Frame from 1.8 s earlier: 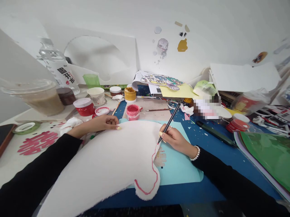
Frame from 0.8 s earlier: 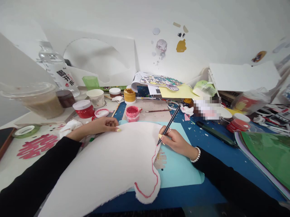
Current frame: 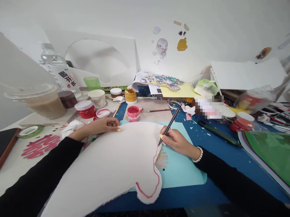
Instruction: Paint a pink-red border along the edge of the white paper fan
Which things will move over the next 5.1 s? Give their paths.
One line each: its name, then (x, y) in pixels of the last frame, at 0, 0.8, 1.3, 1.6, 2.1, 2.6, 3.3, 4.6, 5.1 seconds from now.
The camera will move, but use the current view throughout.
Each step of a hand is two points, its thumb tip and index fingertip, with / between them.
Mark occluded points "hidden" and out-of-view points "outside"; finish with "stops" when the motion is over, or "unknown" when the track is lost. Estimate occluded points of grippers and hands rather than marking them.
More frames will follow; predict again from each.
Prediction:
black paintbrush: (169, 125) (170, 123) (170, 124) (170, 124) (180, 127) (177, 129) (178, 129) (179, 128) (180, 127)
right hand: (161, 136)/(163, 140) (162, 134)/(164, 139) (161, 136)/(164, 140) (162, 135)/(164, 140) (168, 129)/(170, 134) (164, 134)/(170, 136) (164, 134)/(170, 136) (165, 134)/(171, 135) (166, 131)/(172, 134)

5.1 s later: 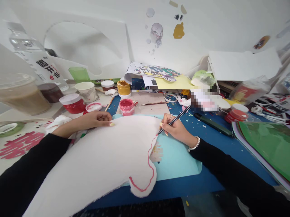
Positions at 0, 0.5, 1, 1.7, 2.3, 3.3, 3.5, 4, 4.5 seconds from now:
black paintbrush: (174, 119) (178, 108) (140, 78) (129, 93) (131, 88) (176, 120) (173, 119) stops
right hand: (161, 124)/(167, 127) (164, 108)/(163, 108) (132, 77)/(130, 83) (126, 96)/(126, 100) (128, 90)/(127, 92) (161, 124)/(158, 123) (160, 126)/(162, 128) (158, 129)/(162, 132) (158, 131)/(162, 133)

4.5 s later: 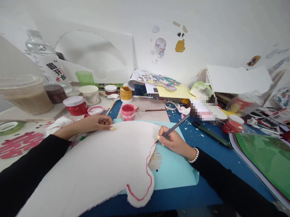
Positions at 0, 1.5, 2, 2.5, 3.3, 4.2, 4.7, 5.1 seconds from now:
right hand: (158, 138)/(162, 140) (160, 131)/(164, 136) (160, 134)/(163, 139) (160, 134)/(163, 139) (164, 127)/(165, 132) (163, 128)/(165, 131) (160, 132)/(165, 134) (159, 132)/(165, 134)

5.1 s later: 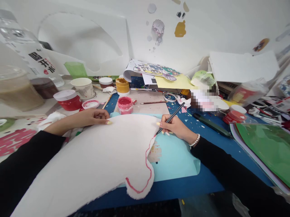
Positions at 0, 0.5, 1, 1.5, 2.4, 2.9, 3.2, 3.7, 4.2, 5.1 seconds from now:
black paintbrush: (170, 119) (170, 119) (171, 118) (171, 118) (172, 117) (180, 105) (150, 84) (124, 85) (127, 77) (174, 113)
right hand: (158, 124)/(164, 127) (158, 124)/(164, 126) (159, 123)/(165, 126) (159, 121)/(165, 125) (160, 119)/(166, 123) (170, 103)/(165, 104) (143, 89)/(144, 90) (120, 90)/(126, 95) (123, 83)/(125, 88) (164, 116)/(165, 121)

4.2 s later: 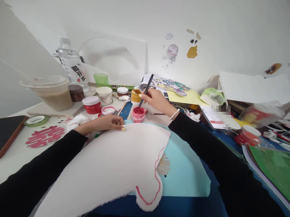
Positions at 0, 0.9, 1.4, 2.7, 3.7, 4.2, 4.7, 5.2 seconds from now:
black paintbrush: (146, 91) (185, 127) stops
right hand: (141, 96)/(143, 99) (175, 129)/(176, 134) (173, 134)/(176, 140) stops

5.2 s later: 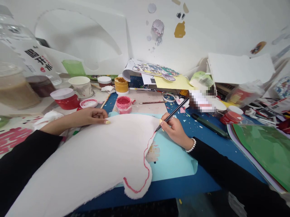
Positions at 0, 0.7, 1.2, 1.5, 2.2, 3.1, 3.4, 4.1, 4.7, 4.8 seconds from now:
right hand: (161, 122)/(163, 126) (159, 124)/(162, 129) (160, 124)/(162, 128) (161, 121)/(163, 125) (161, 120)/(164, 125) (162, 120)/(164, 125) (161, 120)/(164, 124) (166, 113)/(166, 117) (161, 118)/(164, 121) (161, 118)/(164, 121)

